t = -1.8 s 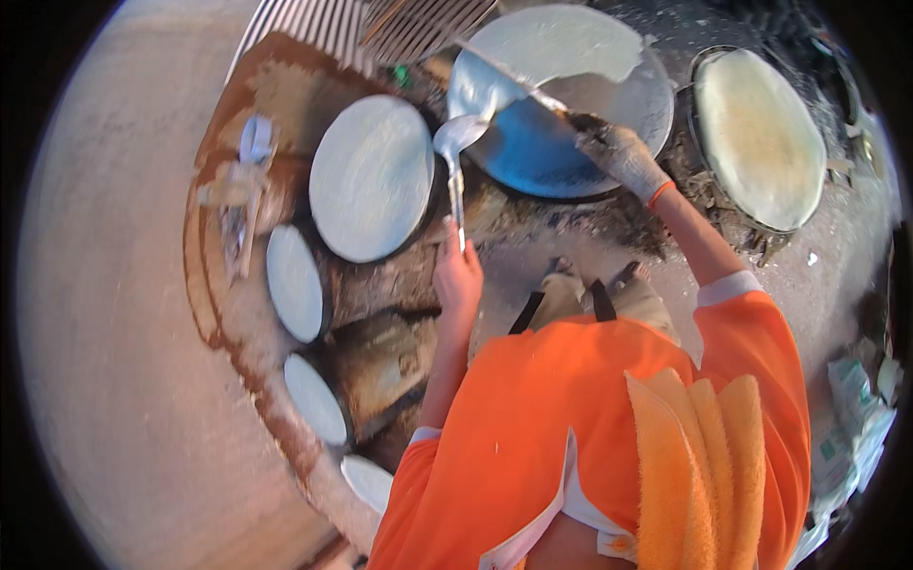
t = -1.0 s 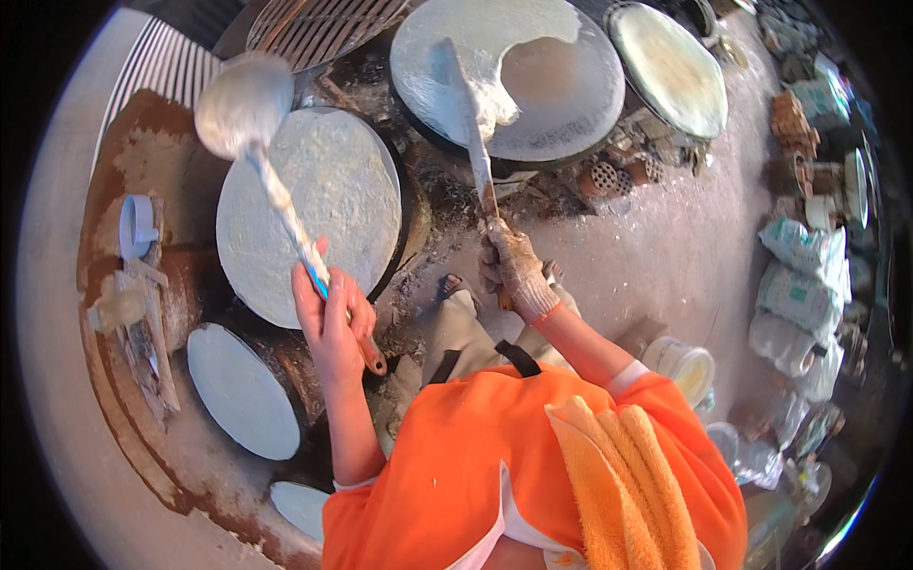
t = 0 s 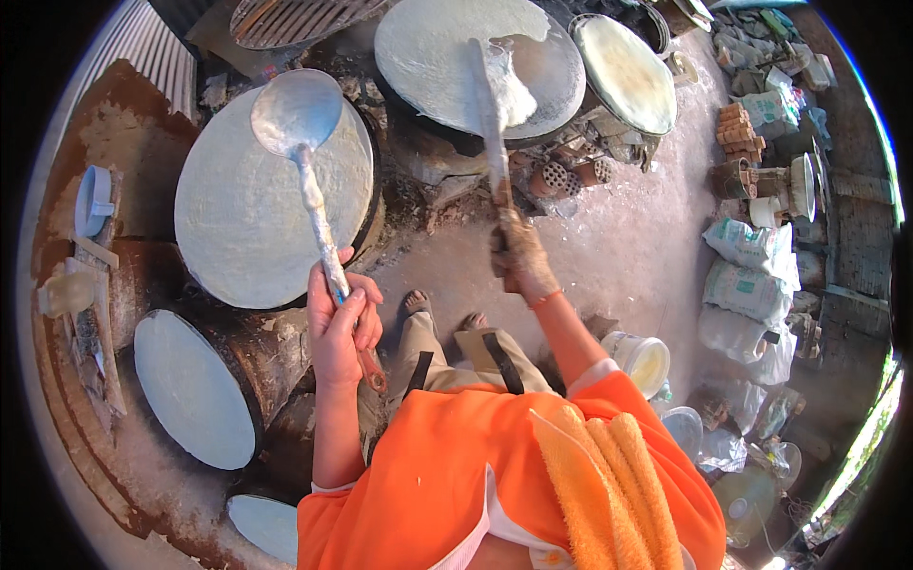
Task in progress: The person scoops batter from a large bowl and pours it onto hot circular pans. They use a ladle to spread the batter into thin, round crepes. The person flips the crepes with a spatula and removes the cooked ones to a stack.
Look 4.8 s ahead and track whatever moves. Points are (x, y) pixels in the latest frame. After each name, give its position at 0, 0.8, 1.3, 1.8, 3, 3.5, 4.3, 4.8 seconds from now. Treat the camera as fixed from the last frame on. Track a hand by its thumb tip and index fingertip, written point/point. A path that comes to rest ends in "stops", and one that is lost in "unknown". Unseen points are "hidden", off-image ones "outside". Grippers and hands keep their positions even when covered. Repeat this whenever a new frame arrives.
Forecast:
metal ladle with blue handle: (315, 207) (432, 207) (466, 176) (539, 129) (477, 102) (486, 49) (491, 86) (512, 172)
long spatula with wooden handle: (496, 160) (565, 118) (583, 99) (580, 105) (544, 97) (536, 63) (520, 107) (536, 108)
left hand: (360, 291)/(351, 253) (492, 270)/(468, 241) (529, 255)/(500, 218) (588, 201)/(562, 172) (525, 181)/(492, 146) (494, 78)/(496, 71) (471, 110)/(494, 101) (540, 195)/(537, 185)
right hand: (494, 228)/(494, 238) (587, 160)/(586, 183) (610, 130)/(609, 148) (615, 129)/(618, 151) (571, 146)/(568, 130) (569, 109)/(558, 94) (547, 139)/(536, 130) (562, 135)/(549, 117)

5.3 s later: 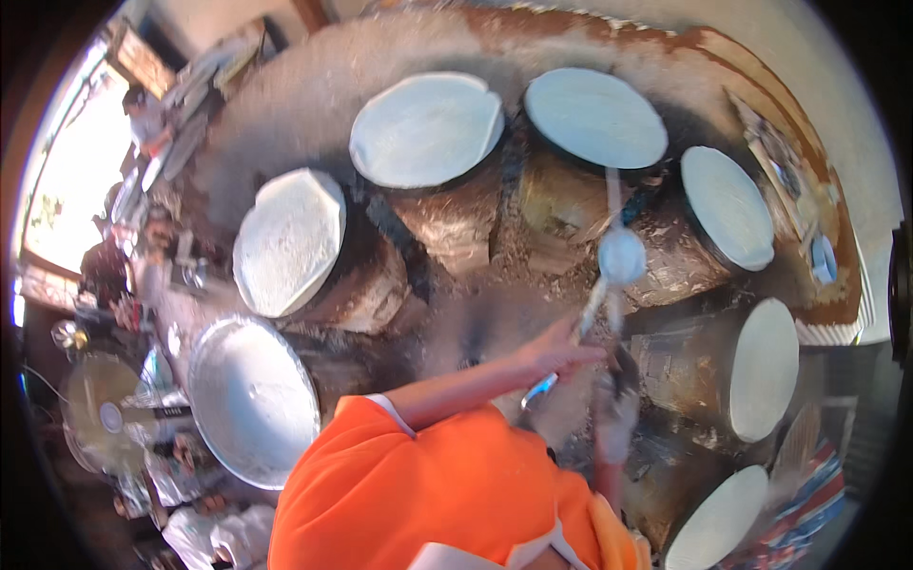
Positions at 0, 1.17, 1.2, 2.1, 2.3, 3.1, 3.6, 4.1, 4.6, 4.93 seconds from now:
metal ladle with blue handle: (595, 302) (231, 316) (234, 318) (301, 147) (321, 182) (294, 163) (310, 193) (295, 174) (284, 185) (316, 165)
long spatula with wooden handle: (616, 306) (244, 335) (248, 341) (300, 182) (316, 207) (286, 199) (309, 224) (293, 198) (281, 215) (310, 186)
large thin round crepe: (290, 242) (252, 208) (252, 201) (435, 130) (435, 127) (415, 120) (422, 122) (398, 95) (386, 81) (431, 132)
large thin round crepe: (425, 131) (425, 131) (425, 131) hidden hidden hidden (441, 133) (419, 108) (406, 89) (443, 138)
left hand: (604, 349)/(597, 334) (243, 331)/(246, 321) (247, 333)/(250, 324) (299, 184)/(312, 170) (314, 209)/(327, 197) (288, 201)/(300, 187) (306, 224)/(320, 209) (292, 199)/(306, 192) (284, 217)/(293, 209) (308, 193)/(317, 183)
right hand: (606, 368)/(614, 355) (321, 175)/(318, 162) (320, 173)/(317, 159) (517, 123)/(530, 127) (510, 120)/(522, 128) (498, 95)/(513, 101) (485, 156)/(489, 159) (481, 89)/(472, 94) (473, 87)/(480, 92) (515, 180)/(523, 178)

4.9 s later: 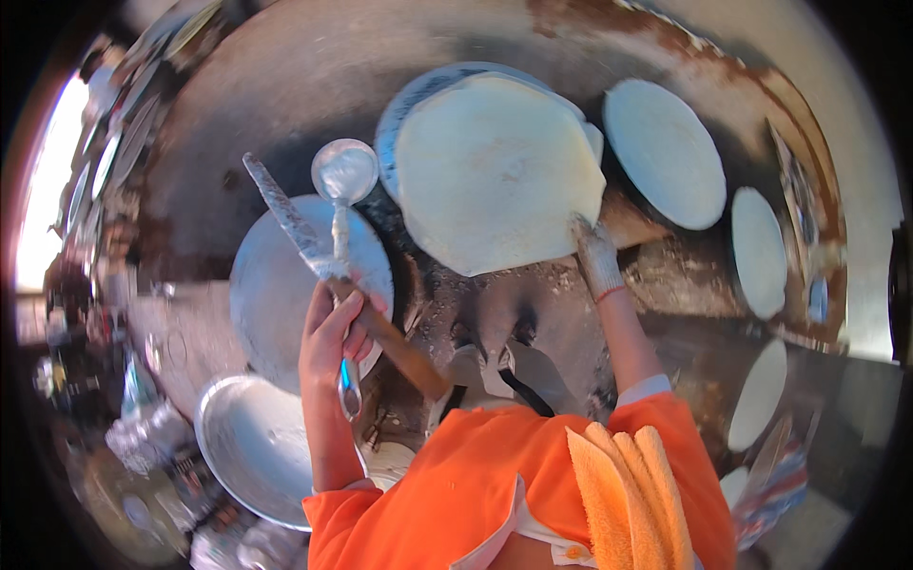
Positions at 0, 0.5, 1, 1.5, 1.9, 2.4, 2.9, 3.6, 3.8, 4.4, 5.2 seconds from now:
metal ladle with blue handle: (341, 245) (513, 343) (676, 472) (668, 404) (544, 326) (432, 354) (330, 453) (343, 458) (316, 462) outside (224, 535)
long spatula with wooden handle: (340, 282) (492, 380) (651, 485) (632, 440) (528, 370) (450, 405) (334, 461) (345, 444) (329, 440) (169, 550) (272, 465)
large thin round crepe: (496, 174) (696, 422) outside outside hidden hidden hidden hidden hidden hidden hidden
large thin round crepe: (504, 175) (692, 413) outside outside hidden hidden hidden hidden hidden hidden hidden
left hand: (344, 301)/(347, 271) (494, 388)/(508, 366) (654, 482)/(661, 481) (632, 449)/(643, 424) (526, 378)/(540, 352) (449, 413)/(446, 380) (367, 456)/(360, 447) (351, 451)/(352, 454) (331, 464)/(332, 464) outside (237, 544)/(236, 532)
right hand: (574, 221)/(577, 212) (677, 415)/(678, 406) outside (639, 471)/(647, 465) (666, 276)/(668, 271) (621, 204)/(615, 209) (427, 460)/(371, 445) (370, 446)/(353, 436) (364, 427)/(333, 435) (199, 538)/(167, 528) (312, 465)/(298, 453)

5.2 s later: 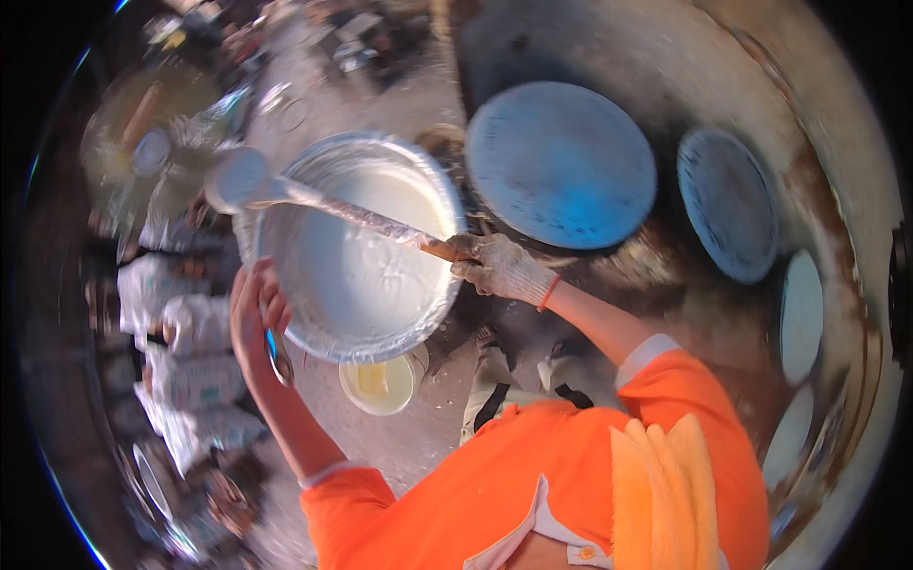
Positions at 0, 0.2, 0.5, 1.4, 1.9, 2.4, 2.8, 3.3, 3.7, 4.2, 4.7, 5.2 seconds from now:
metal ladle with blue handle: (248, 245) (321, 146) (582, 156) (550, 118) (524, 139) (506, 159) (494, 126) (446, 198) (491, 275) (657, 266) (698, 351) (787, 518)
long spatula with wooden handle: (407, 235) (494, 183) (612, 199) (641, 201) (580, 161) (580, 148) (579, 144) (565, 189) (553, 196) (512, 246) (530, 263) (571, 246)
left hand: (252, 269)/(266, 257) (351, 225)/(359, 201) (577, 190)/(575, 190) (528, 157)/(538, 127) (524, 197)/(516, 163) (508, 216)/(498, 186) (508, 175)/(493, 155) (450, 262)/(441, 226) (512, 342)/(496, 312) (612, 400)/(627, 312) (644, 526)/(669, 448) (693, 536)/(730, 467)
right hand: (458, 271)/(447, 251) (576, 253)/(554, 242) (631, 260)/(618, 243) (629, 253)/(641, 239) (592, 202)/(594, 180) (596, 196)/(594, 174) (591, 189)/(587, 175) (585, 212)/(576, 188) (584, 222)/(570, 203) (564, 287)/(557, 295) (526, 287)/(519, 297) (558, 292)/(554, 299)

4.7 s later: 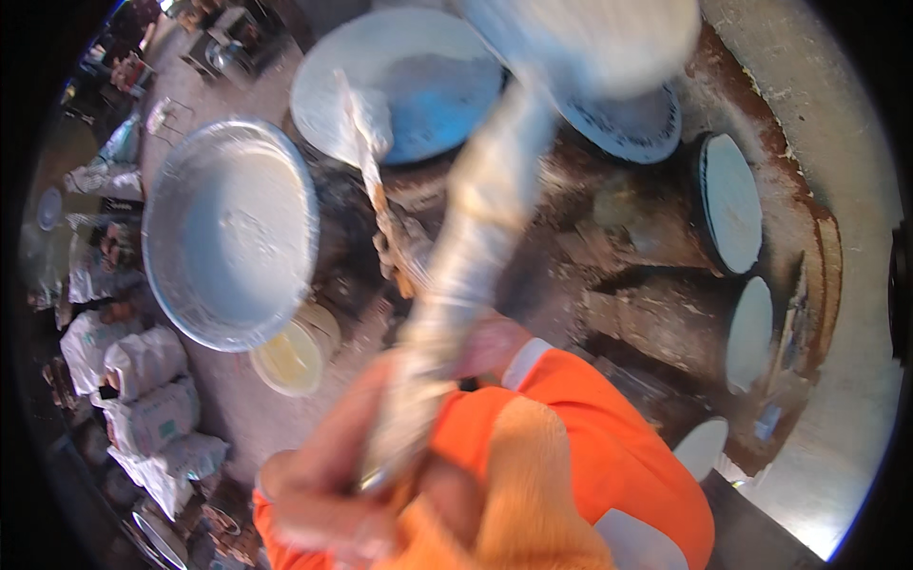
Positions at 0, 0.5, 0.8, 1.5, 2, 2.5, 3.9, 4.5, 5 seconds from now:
metal ladle with blue handle: (492, 199) (756, 483) (500, 198) (333, 190) (384, 146) (372, 125) (338, 113) (308, 79) (380, 5)
long spatula with wooden handle: (377, 192) (409, 161) (456, 173) (490, 124) (472, 153) (499, 104) (431, 140) (444, 82) (500, 139)
left hand: (458, 488)/(508, 360) (569, 507)/(627, 381) (353, 438)/(456, 307) (346, 240)/(353, 206) (399, 208)/(401, 175) (379, 169)/(385, 141) (343, 135)/(347, 138) (293, 105)/(334, 76) (368, 6)/(403, 5)
right hand: (377, 218)/(376, 232) (407, 214)/(410, 223) (461, 207)/(462, 217) (517, 160)/(525, 193) (515, 167)/(514, 185) (494, 147)/(494, 139) (457, 191)/(449, 202) (463, 120)/(462, 109) (485, 201)/(488, 191)

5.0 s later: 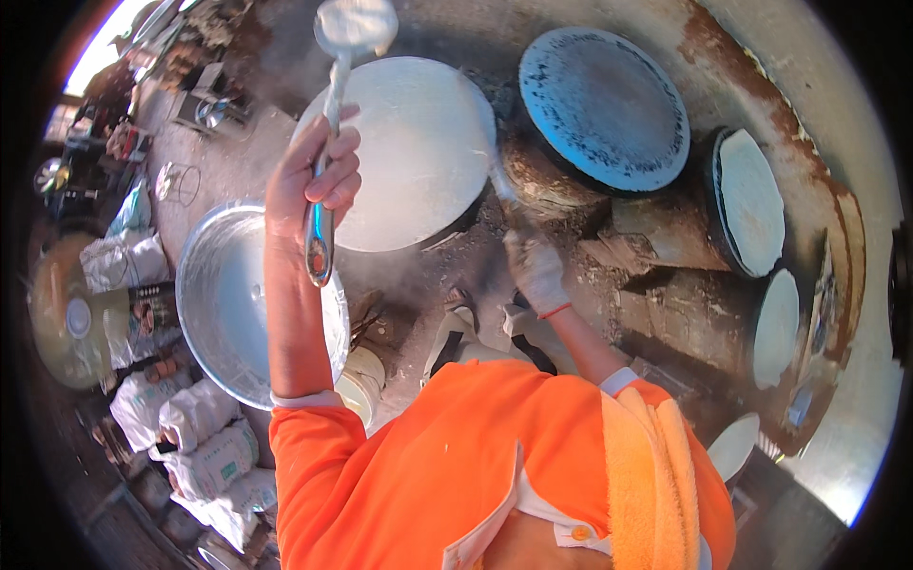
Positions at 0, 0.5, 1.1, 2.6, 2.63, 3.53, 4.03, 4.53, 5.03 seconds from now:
metal ladle with blue handle: (332, 114) (679, 91) (633, 84) (580, 127) (577, 127) (503, 153) (524, 138) (403, 176) (382, 261)
long spatula with wooden handle: (502, 185) (637, 159) (644, 156) (617, 113) (625, 105) (632, 125) (568, 157) (520, 132) (546, 169)
left hand: (320, 119)/(357, 108) (663, 89)/(680, 103) (600, 105)/(600, 90) (584, 172)/(579, 165) (582, 170)/(576, 165) (502, 217)/(487, 193) (524, 229)/(523, 213) (423, 270)/(419, 229) (414, 349)/(398, 314)
right hand: (496, 254)/(499, 240) (605, 199)/(603, 192) (635, 205)/(634, 190) (642, 148)/(636, 139) (646, 147)/(639, 139) (648, 170)/(634, 149) (587, 204)/(581, 188) (501, 167)/(498, 170) (524, 209)/(518, 217)

